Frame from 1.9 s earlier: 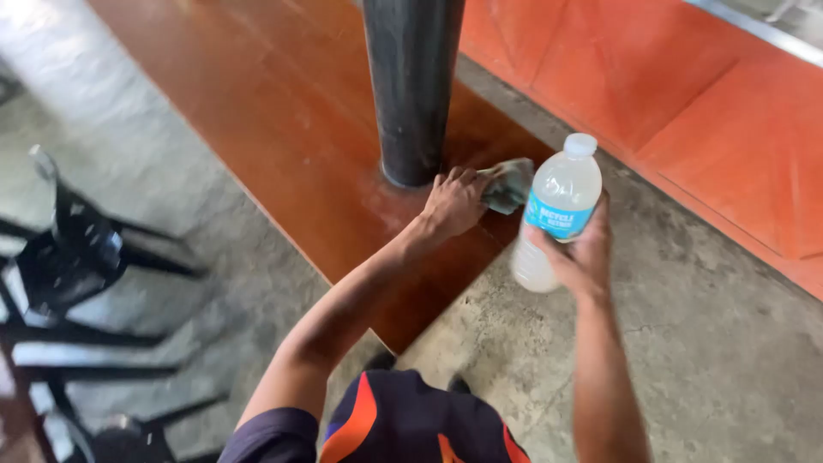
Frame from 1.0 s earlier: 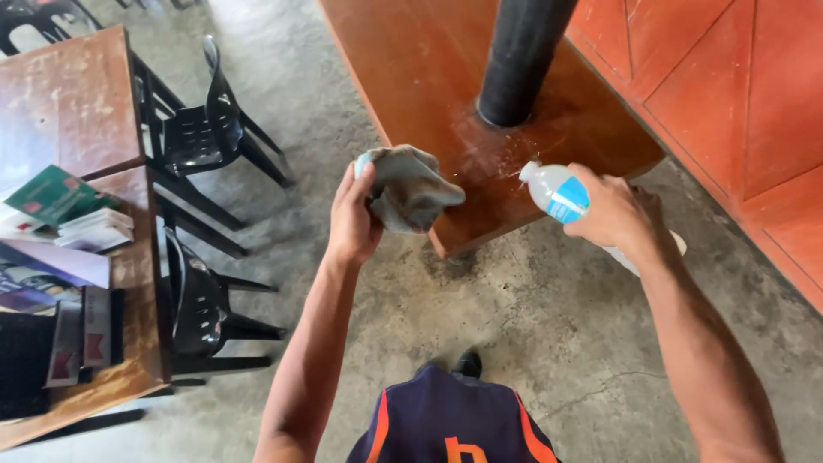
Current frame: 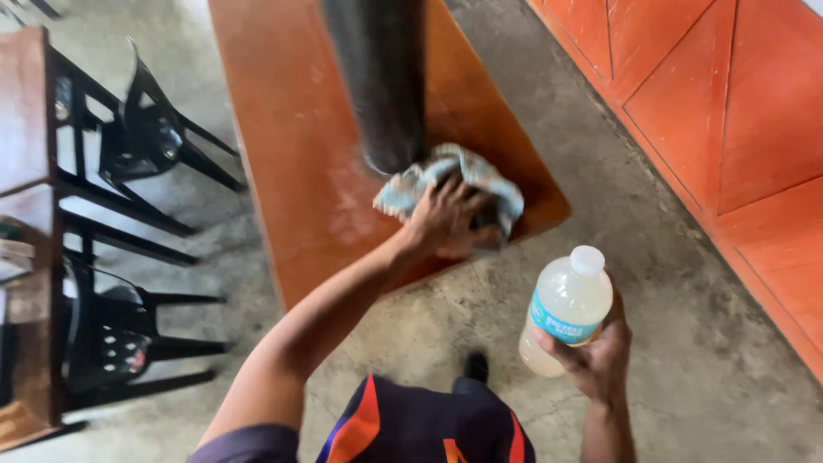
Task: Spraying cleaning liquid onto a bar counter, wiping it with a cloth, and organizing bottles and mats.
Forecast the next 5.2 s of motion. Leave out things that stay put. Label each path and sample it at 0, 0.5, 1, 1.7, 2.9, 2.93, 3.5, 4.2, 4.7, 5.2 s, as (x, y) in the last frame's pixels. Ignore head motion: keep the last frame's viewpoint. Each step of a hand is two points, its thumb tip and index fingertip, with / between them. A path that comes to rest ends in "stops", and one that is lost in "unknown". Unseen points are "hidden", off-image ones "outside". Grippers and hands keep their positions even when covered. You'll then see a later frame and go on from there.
blue and brown striped cloth: (450, 193) (405, 241) (374, 209) (389, 261) (534, 202) (533, 209) (333, 258) (336, 242) (362, 211) (403, 220)
plastic bottle with turquoise label: (564, 315) (589, 269) (552, 262) (561, 287) (647, 318) (643, 316) (536, 280) (493, 298) (530, 173) (544, 104)
left hand: (496, 239)/(494, 191) (467, 272)/(439, 219) (443, 227)/(408, 186) (427, 298)/(420, 239) (563, 268)/(594, 232) (555, 271)/(581, 234) (374, 272)/(340, 235) (375, 258)/(349, 220) (413, 232)/(380, 185) (460, 247)/(436, 205)
right hand: (541, 332)/(593, 268) (566, 291)/(609, 218) (530, 286)/(573, 205) (537, 308)/(585, 235) (616, 338)/(667, 282) (610, 336)/(660, 279) (511, 307)/(551, 236) (468, 329)/(502, 260) (496, 195)/(573, 137) (519, 136)/(576, 65)

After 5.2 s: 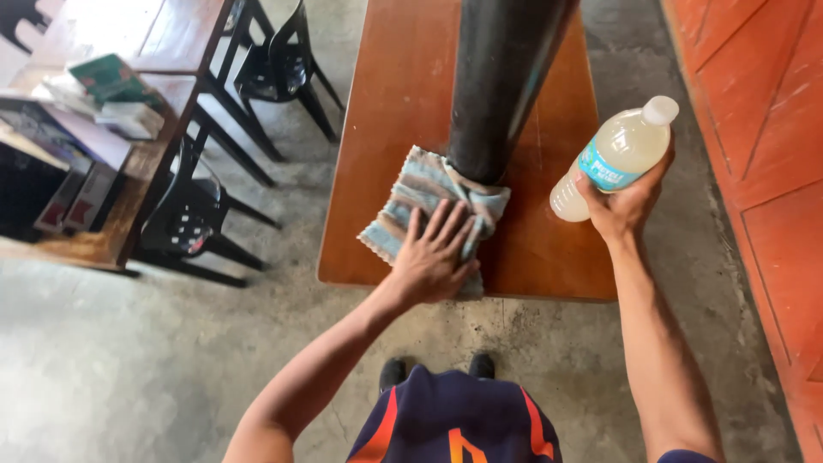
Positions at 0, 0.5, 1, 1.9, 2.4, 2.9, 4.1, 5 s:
blue and brown striped cloth: (435, 216) (535, 158) (559, 223) (368, 206) (420, 250) (496, 255) (533, 134) (502, 48)
plastic bottle with turquoise label: (613, 159) (711, 233) (694, 294) (619, 364) (642, 335) (654, 195) (642, 48) outside
left hand: (476, 262)/(471, 215) (571, 182)/(547, 140) (599, 294)/(615, 254) (393, 217)/(370, 188) (482, 296)/(463, 252) (547, 294)/(538, 257) (593, 147)/(563, 97) (548, 42)/(515, 21)
right hand: (575, 181)/(662, 133) (666, 256)/(765, 200) (650, 311)/(745, 266) (585, 380)/(649, 334) (613, 347)/(635, 263) (644, 212)/(628, 145) (625, 73)/(661, 12) outside

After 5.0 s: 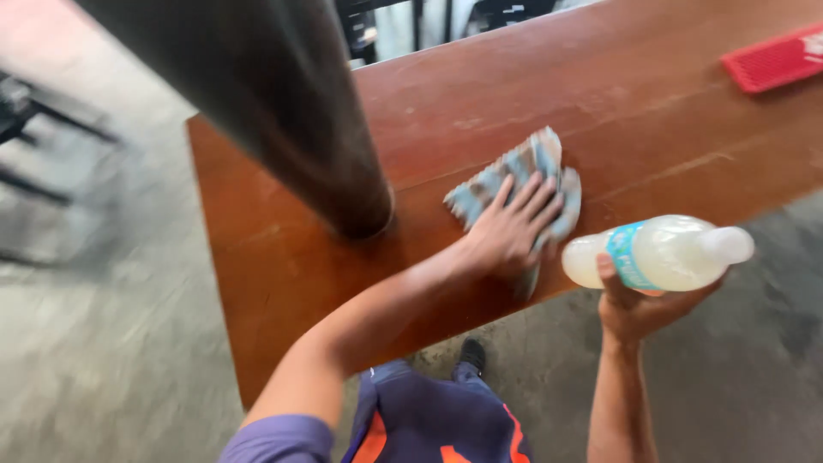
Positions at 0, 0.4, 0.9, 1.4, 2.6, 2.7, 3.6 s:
blue and brown striped cloth: (517, 199) (398, 263) (465, 164) (256, 304) (398, 146) (417, 169) (291, 327)
plastic bottle with turquoise label: (653, 255) (619, 229) (610, 217) (616, 232) (572, 202) (577, 201) (597, 204)
left hand: (553, 247)/(557, 197) (454, 290)/(419, 239) (505, 196)/(496, 154) (292, 310)/(268, 275) (440, 156)/(409, 129) (457, 187)/(430, 155) (352, 315)/(299, 302)
right hand: (604, 263)/(718, 252) (578, 243)/(670, 200) (592, 230)/(689, 191) (576, 248)/(672, 212) (645, 213)/(743, 172) (639, 210)/(729, 168) (617, 249)/(700, 197)

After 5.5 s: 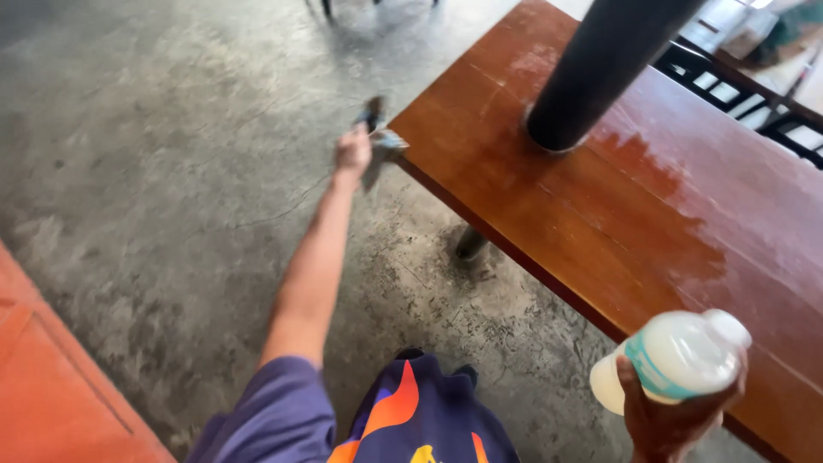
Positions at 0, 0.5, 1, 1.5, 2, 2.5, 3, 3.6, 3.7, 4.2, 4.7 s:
blue and brown striped cloth: (378, 141) (303, 207) (387, 202) (551, 242) (592, 192) (585, 90) (691, 202) (672, 199) (701, 190) (657, 164) (715, 175)
plastic bottle with turquoise label: hidden (613, 331) (684, 259) (801, 366) outside outside outside outside stops
left hand: (362, 128)/(368, 135) (290, 199)/(310, 201) (397, 268)/(395, 265) (590, 310)/(579, 255) (643, 214)/(606, 193) (631, 88)/(603, 72) (724, 255)/(708, 229) (625, 213)/(638, 172) (610, 208)/(621, 166) (678, 187)/(678, 156) (754, 182)/(749, 150)

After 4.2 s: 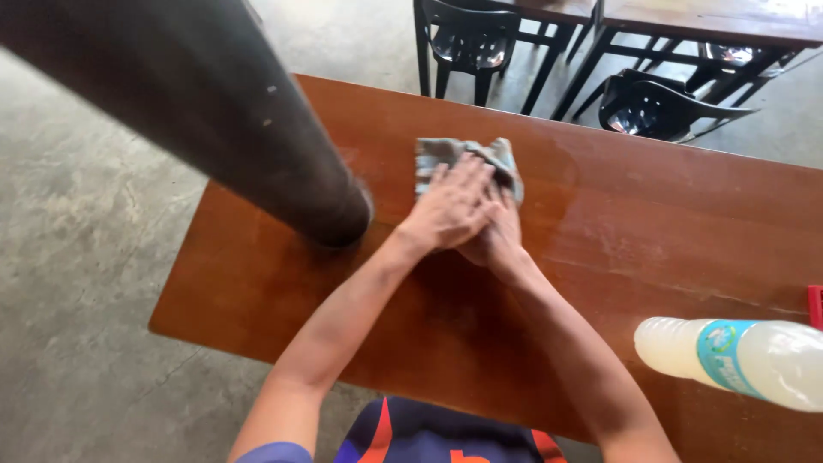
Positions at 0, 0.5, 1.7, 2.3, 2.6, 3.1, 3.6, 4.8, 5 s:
blue and brown striped cloth: (468, 174) (536, 146) (520, 164) (372, 129) (367, 126) (558, 149) (564, 204) (535, 349) (532, 349)
left hand: (491, 198)/(481, 158) (570, 145)/(555, 107) (540, 174)/(515, 136) (408, 137)/(358, 118) (411, 117)/(362, 103) (588, 172)/(571, 123) (598, 257)/(576, 187) (543, 402)/(536, 337) (531, 389)/(523, 331)
right hand: (447, 224)/(456, 173) (517, 161)/(559, 113) (500, 197)/(522, 148) (366, 183)/(346, 152) (387, 165)/(375, 125) (523, 169)/(546, 126) (542, 227)/(572, 183) (505, 391)/(538, 340) (497, 383)/(535, 335)

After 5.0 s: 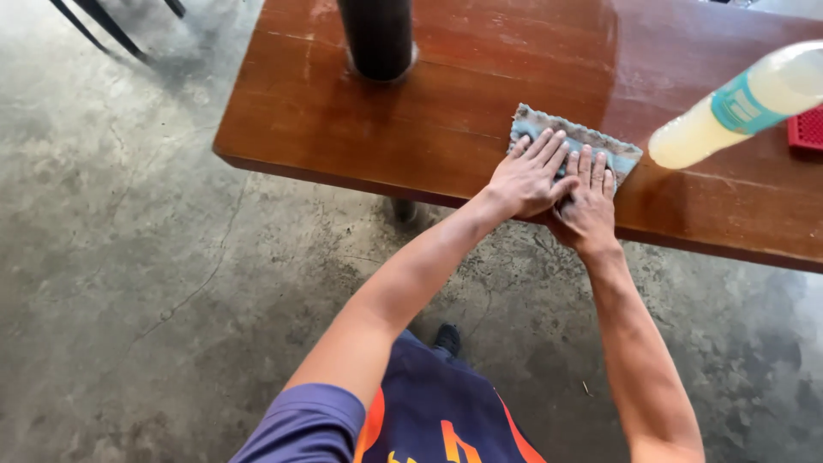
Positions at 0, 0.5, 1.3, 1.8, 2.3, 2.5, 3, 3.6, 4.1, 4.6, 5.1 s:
blue and brown striped cloth: (572, 154) (393, 136) (291, 93) (427, 105) (480, 23) (491, 5) (496, 2) (496, 46) (489, 86) (441, 119) (310, 115)
left hand: (575, 178)/(565, 139) (388, 152)/(379, 114) (310, 111)/(285, 70) (450, 133)/(423, 77) (505, 25)/outside outside outside (521, 56)/(497, 20) (511, 96)/(487, 59) (454, 133)/(433, 95) (317, 134)/(299, 92)
right hand: (536, 200)/(571, 151) (374, 179)/(387, 117) (280, 143)/(288, 77) (424, 129)/(435, 78) (470, 54)/outside (481, 34)/outside (496, 17)/outside (495, 74)/(509, 30) (487, 112)/(498, 67) (436, 151)/(443, 101) (312, 150)/(313, 95)

